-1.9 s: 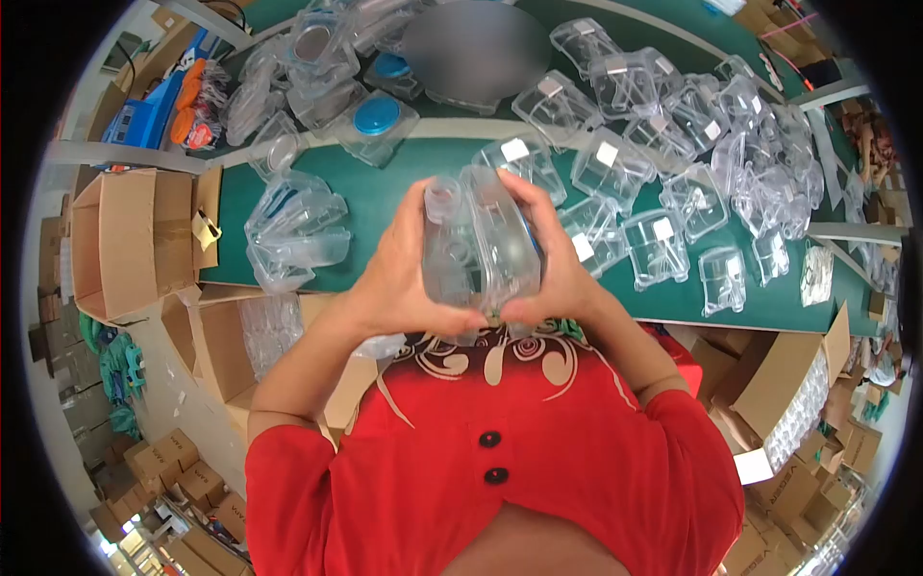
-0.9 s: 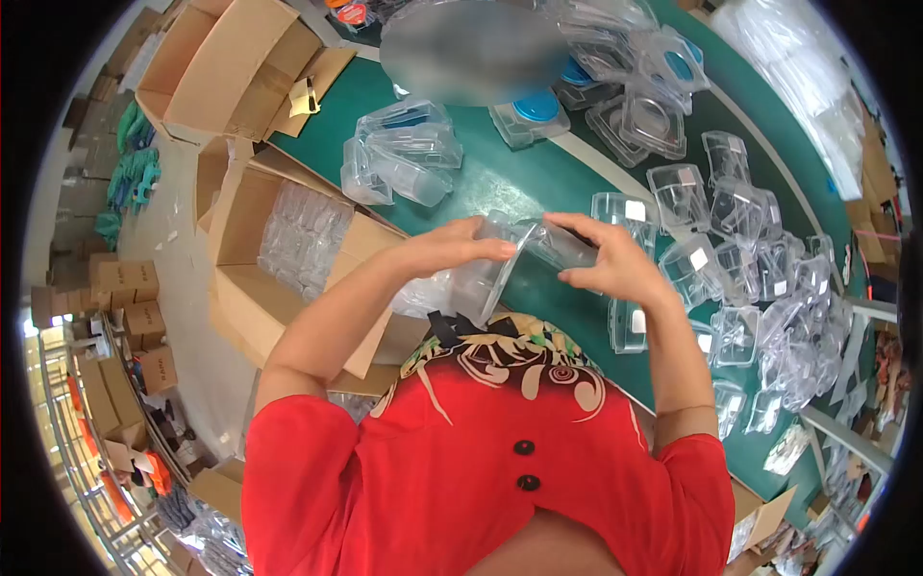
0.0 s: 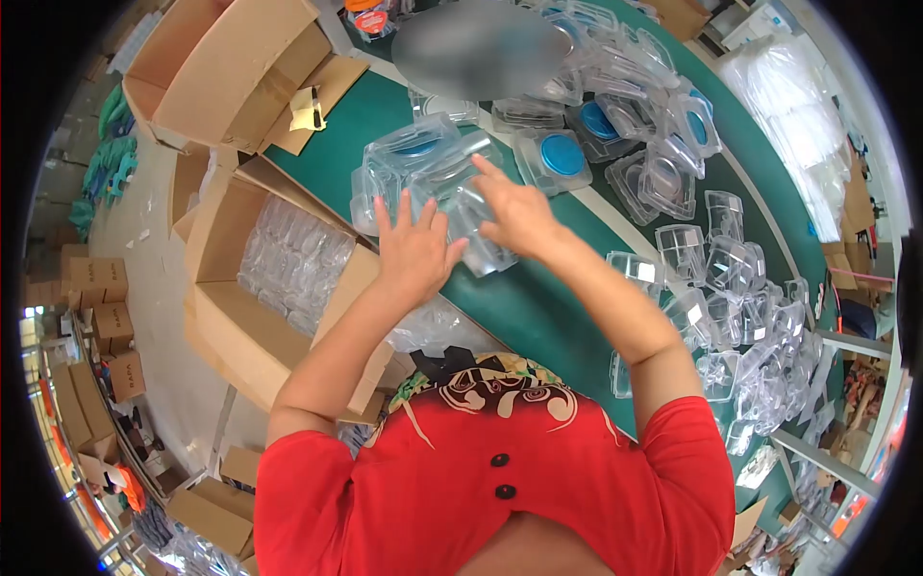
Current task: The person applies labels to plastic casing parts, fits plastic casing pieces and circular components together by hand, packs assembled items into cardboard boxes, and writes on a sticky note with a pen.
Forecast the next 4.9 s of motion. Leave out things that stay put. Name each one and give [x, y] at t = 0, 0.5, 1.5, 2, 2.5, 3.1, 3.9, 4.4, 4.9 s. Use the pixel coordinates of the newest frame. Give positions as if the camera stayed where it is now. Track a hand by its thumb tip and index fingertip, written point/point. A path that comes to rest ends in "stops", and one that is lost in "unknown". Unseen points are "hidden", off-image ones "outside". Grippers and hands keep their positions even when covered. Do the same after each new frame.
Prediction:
clear plastic casing half with white label: [473, 235] [480, 235] [433, 229] stops
clear plastic casing half with round disc: [454, 168] [450, 159] [491, 189] stops
clear plastic casing half with blue disc: [555, 161] [555, 161] [593, 181] [617, 341] [675, 402] [677, 381] [623, 374] [606, 372] [629, 394]
clear plastic casing half with white label: [635, 276] [635, 276] [635, 276] [635, 276] [620, 299] [622, 336] [564, 341] [547, 348] [545, 359]
left hand: [457, 246]/[438, 214] [475, 271]/[499, 235] [522, 265]/[530, 254] [636, 321]/[633, 299] [600, 313]/[663, 290] [618, 405]/[661, 291] [602, 384]/[595, 290] [593, 380]/[573, 297] [606, 380]/[591, 327]
right hand: [490, 226]/[478, 183] [494, 214]/[470, 179] [593, 196]/[609, 178] [617, 350]/[632, 312] [709, 424]/[686, 364] [686, 429]/[688, 330] [621, 397]/[640, 312] [601, 387]/[624, 318] [689, 346]/[621, 352]

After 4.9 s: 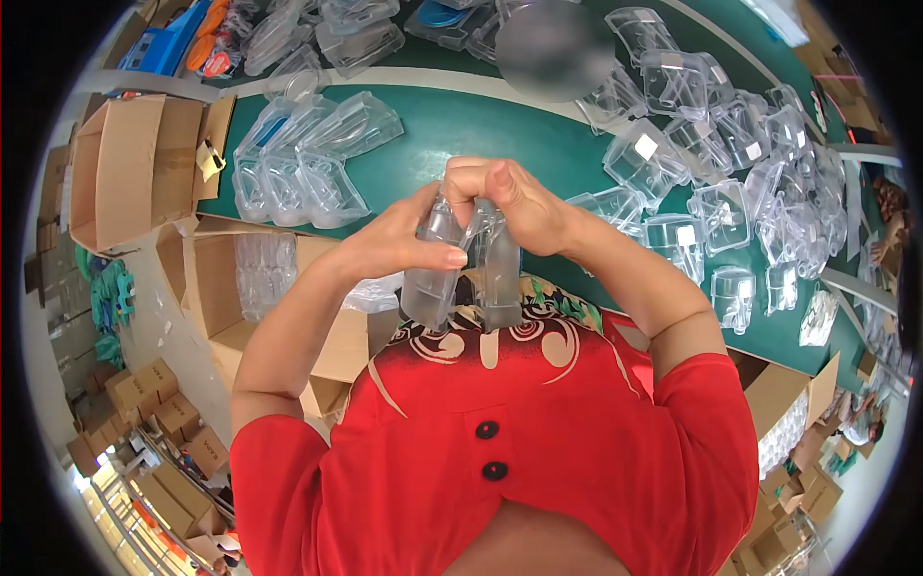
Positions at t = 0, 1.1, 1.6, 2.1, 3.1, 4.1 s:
clear plastic casing half with blue disc: [499, 266] [367, 134] hidden hidden hidden hidden
clear plastic casing half with white label: [434, 264] [379, 183] [365, 184] stops
clear plastic casing half with round disc: [541, 27] [541, 27] [518, 61] [615, 272] [631, 269] [566, 281]
clear plastic casing half with white label: [606, 213] [606, 213] [606, 213] [606, 213] [561, 220] [503, 251]
left hand: [462, 259]/[459, 206] [348, 204]/[329, 161] [396, 164]/[388, 128] [591, 221]/[570, 238] [556, 272]/[562, 152] [534, 281]/[518, 169]
right hand: [508, 163]/[478, 218] [374, 138]/[376, 92] [497, 119]/[505, 105] [707, 261]/[636, 221] [687, 291]/[643, 209] [608, 286]/[560, 222]

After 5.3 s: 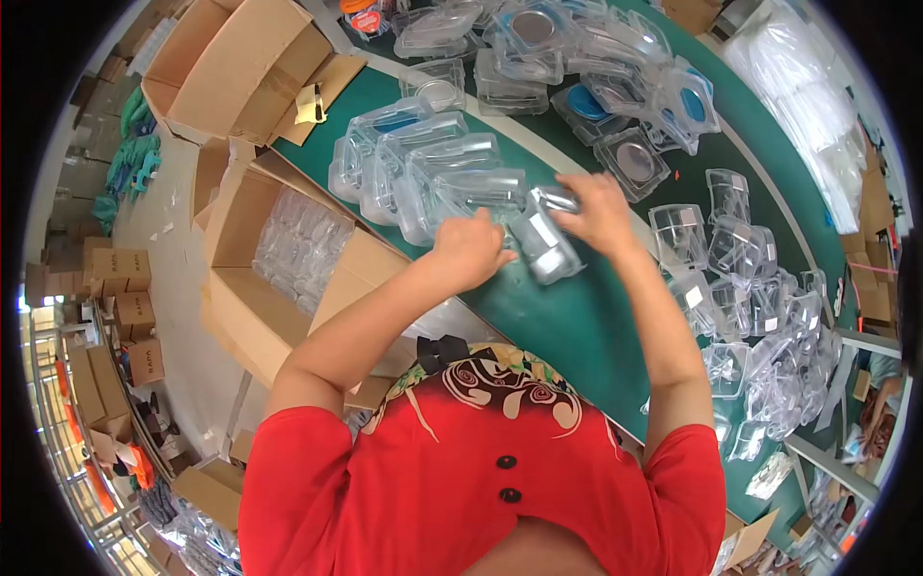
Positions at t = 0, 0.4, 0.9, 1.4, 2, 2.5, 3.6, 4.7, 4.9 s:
clear plastic casing half with white label: [415, 210] [415, 210] [426, 215] [395, 351] [376, 475] [352, 480] [366, 457] hidden hidden
clear plastic casing half with round disc: [454, 156] [454, 156] [461, 153] [444, 241] [335, 442] [327, 465] [341, 432] hidden hidden
clear plastic casing half with blue disc: [483, 189] [483, 189] [485, 183] [481, 252] [349, 428] [329, 454] [345, 421] hidden hidden
clear plastic casing half with white label: [450, 220] [446, 214] [465, 223] [444, 309] [374, 463] [342, 467] [358, 443] hidden hidden
clear plastic casing half with round disc: [560, 202] [575, 211] [567, 207] [555, 271] [347, 397] [317, 434] [355, 421] hidden hidden
clear plastic casing half with white label: [544, 245] [526, 242] [506, 204] [471, 321] [354, 455] [331, 449] hidden hidden hidden
nested stack of clear plastic casings: [378, 156] [378, 156] [414, 161] [409, 237] [348, 462] [342, 483] [358, 466] stops
left hand: [510, 256]/[486, 239] [488, 252]/[481, 232] [387, 162]/[378, 109] [379, 266]/[353, 224] [347, 482]/[317, 477] [345, 493]/[330, 498] [363, 472]/[343, 480] [406, 448]/[376, 446] [407, 448]/[376, 447]
right hand: [558, 218]/[562, 182] [543, 227]/[553, 214] [463, 252]/[490, 225] [477, 345]/[496, 325] [388, 480]/[370, 467] [343, 471]/[334, 462] [375, 442]/[357, 431] [496, 428]/[503, 400] [497, 424]/[501, 396]

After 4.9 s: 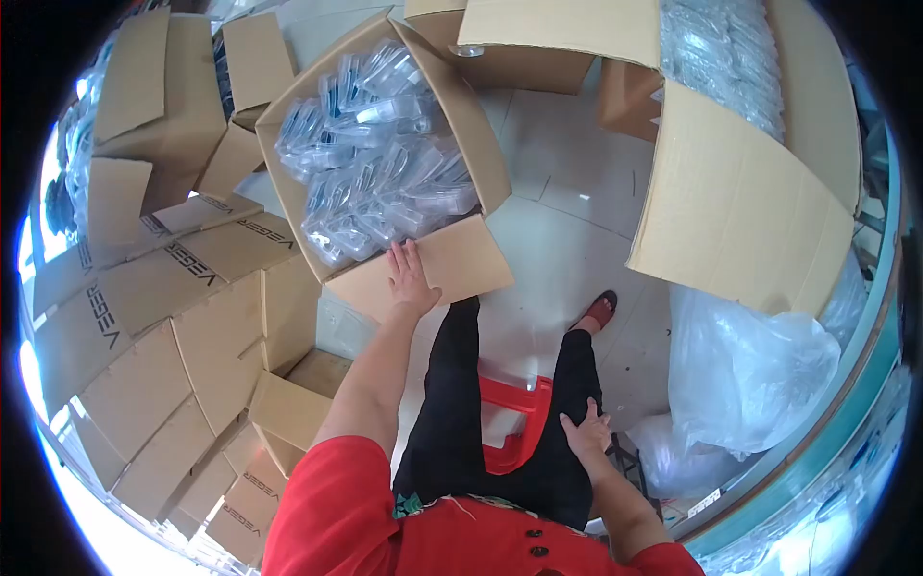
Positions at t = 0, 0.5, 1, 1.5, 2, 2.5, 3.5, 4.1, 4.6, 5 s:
nested stack of clear plastic casings: [339, 216] [339, 216] [339, 216] [335, 219] [307, 177] [319, 157] [337, 168] [318, 159] [318, 158] [297, 141]
open cardboard box partly filled with casings: [381, 158] [382, 153] [376, 160] [380, 157] [365, 117] [376, 90] [391, 98] [375, 95] [373, 95] [344, 73]
left hand: [438, 293]/[407, 241] [436, 291]/[408, 239] [432, 286]/[405, 242] [335, 269]/[334, 278] [298, 223]/[299, 216] [303, 198]/[305, 194] [243, 86]/[247, 70] [251, 85]/[261, 67] [257, 96]/[259, 83] [281, 172]/[283, 179]
right hand: [562, 419]/[594, 399] [564, 413]/[596, 388] [561, 412]/[593, 388] [474, 229]/[503, 199] [447, 180]/[471, 163] [488, 176]/[482, 177] [463, 198]/[471, 202] [447, 184]/[463, 186] [443, 188]/[468, 185] [415, 146]/[433, 150]

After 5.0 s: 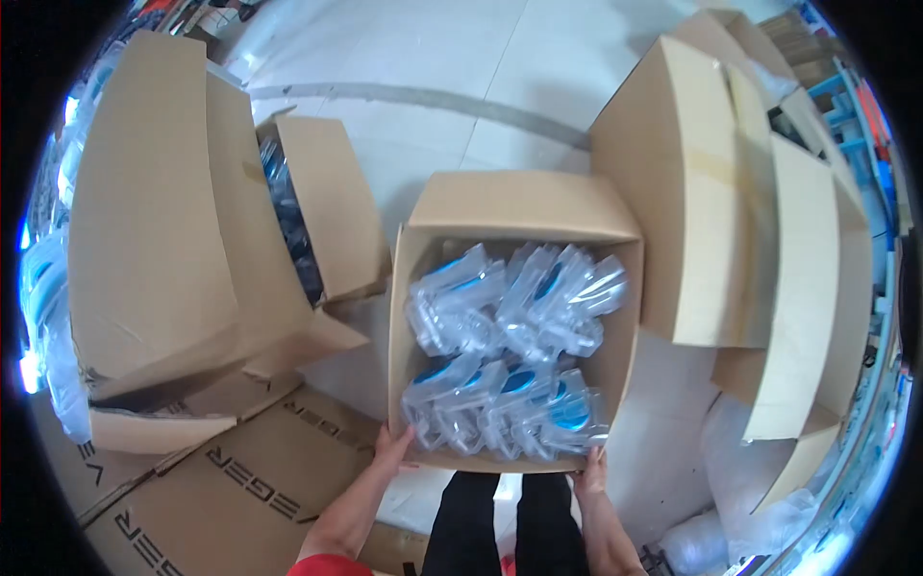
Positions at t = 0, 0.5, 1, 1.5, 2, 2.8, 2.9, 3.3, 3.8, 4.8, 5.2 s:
nested stack of clear plastic casings: [444, 403] [424, 161] hidden hidden hidden hidden hidden hidden hidden hidden hidden
open cardboard box partly filled with casings: [512, 328] [495, 150] [500, 25] outside stops
cardboard box heaped with casings, with yellow note: [166, 245] [166, 245] [166, 245] [153, 263] [136, 254] [125, 232] [120, 219] [122, 175] [111, 175] [166, 97] [166, 97]
left hand: [409, 424]/[394, 415] [374, 213]/[368, 200] [437, 72]/[425, 60] [230, 490]/[242, 475] [96, 431]/[102, 406] [81, 393]/[89, 370] [70, 385]/[77, 361] [79, 333]/[87, 311] [80, 300]/[86, 288] [463, 363]/[461, 341] [630, 484]/[616, 480]
right hand: [593, 446]/[595, 438] [583, 244]/[596, 237] [565, 50]/[582, 61] [186, 221]/[244, 191] [85, 299]/[117, 242] [110, 299]/[133, 253] [112, 270]/[136, 235] [107, 175]/[137, 159] [98, 224]/[119, 187] outside [811, 531]/[811, 524]

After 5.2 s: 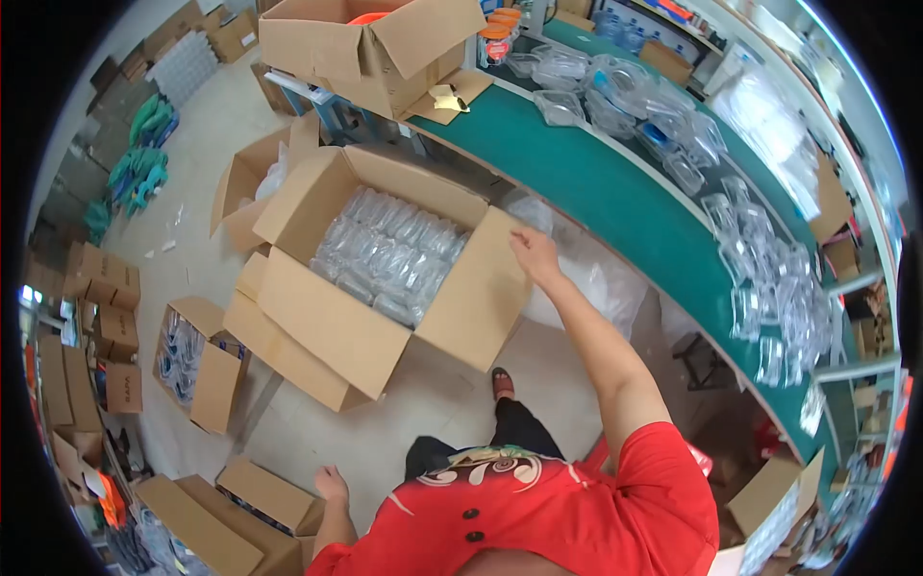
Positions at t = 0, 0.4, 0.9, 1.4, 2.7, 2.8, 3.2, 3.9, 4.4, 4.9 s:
black pen: [457, 98] [457, 98] [471, 91] [557, 118] [562, 140] [565, 137] [561, 143] stops
yellow sticky note: [446, 98] [446, 98] [446, 98] [461, 96] [526, 146] [527, 140] [527, 140] [523, 143] stops
left hand: [331, 466]/[329, 471] [343, 373]/[334, 362] [428, 157]/[429, 145] [461, 108]/[456, 106] [530, 162]/[524, 151] [530, 152]/[523, 148] [515, 143]/[508, 131] unknown
right hand: [508, 240]/[511, 233] [488, 125]/[491, 126] [472, 91]/[474, 84] [562, 115]/[548, 108] [540, 135]/[543, 136] [545, 130]/[548, 131] [541, 136]/[541, 132] [529, 145]/[530, 144] stops

